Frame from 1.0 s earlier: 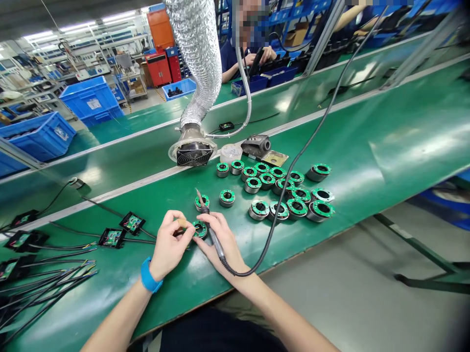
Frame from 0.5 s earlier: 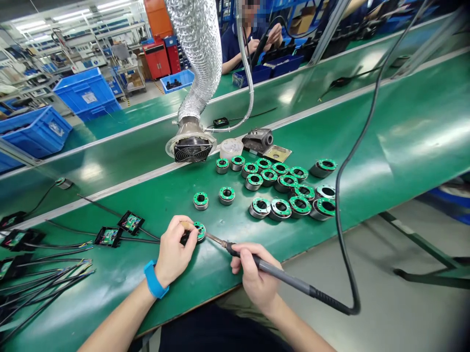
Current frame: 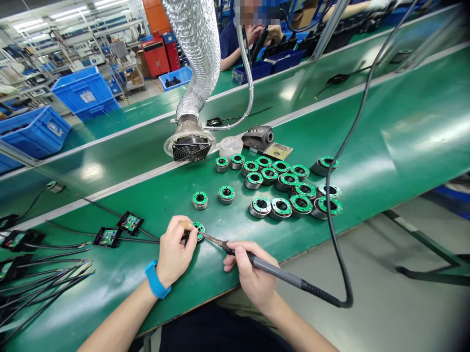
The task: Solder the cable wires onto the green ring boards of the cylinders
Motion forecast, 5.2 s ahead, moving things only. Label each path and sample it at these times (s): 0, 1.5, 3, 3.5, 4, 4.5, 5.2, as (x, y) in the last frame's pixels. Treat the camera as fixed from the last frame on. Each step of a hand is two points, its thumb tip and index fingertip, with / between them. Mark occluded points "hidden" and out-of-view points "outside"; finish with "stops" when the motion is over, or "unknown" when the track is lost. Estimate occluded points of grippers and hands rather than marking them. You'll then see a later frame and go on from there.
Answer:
soldering iron: (258, 262) (266, 252) (212, 223) (213, 217) (214, 213) (224, 229) (232, 235)
cylinder with green ring board: (196, 232) (203, 229) (166, 239) (106, 202) (67, 178) stops
cylinder with green ring board: (200, 199) (200, 199) (204, 218) (207, 220) (209, 222) (202, 225) (201, 224)
black circuit box with cables: (130, 223) (130, 223) (103, 219) (47, 196) (7, 213) stops
black circuit box with cables: (214, 122) (214, 122) (214, 122) (214, 122) (214, 122) (130, 214) (128, 239)
left hand: (194, 230)/(195, 234) (197, 227)/(196, 235) (184, 248)/(185, 227) (105, 165)/(103, 160) (121, 164)/(118, 165) (178, 217)/(178, 216) (203, 236)/(203, 243)
right hand: (236, 246)/(228, 247) (245, 234)/(235, 238) (206, 219)/(193, 213) unknown

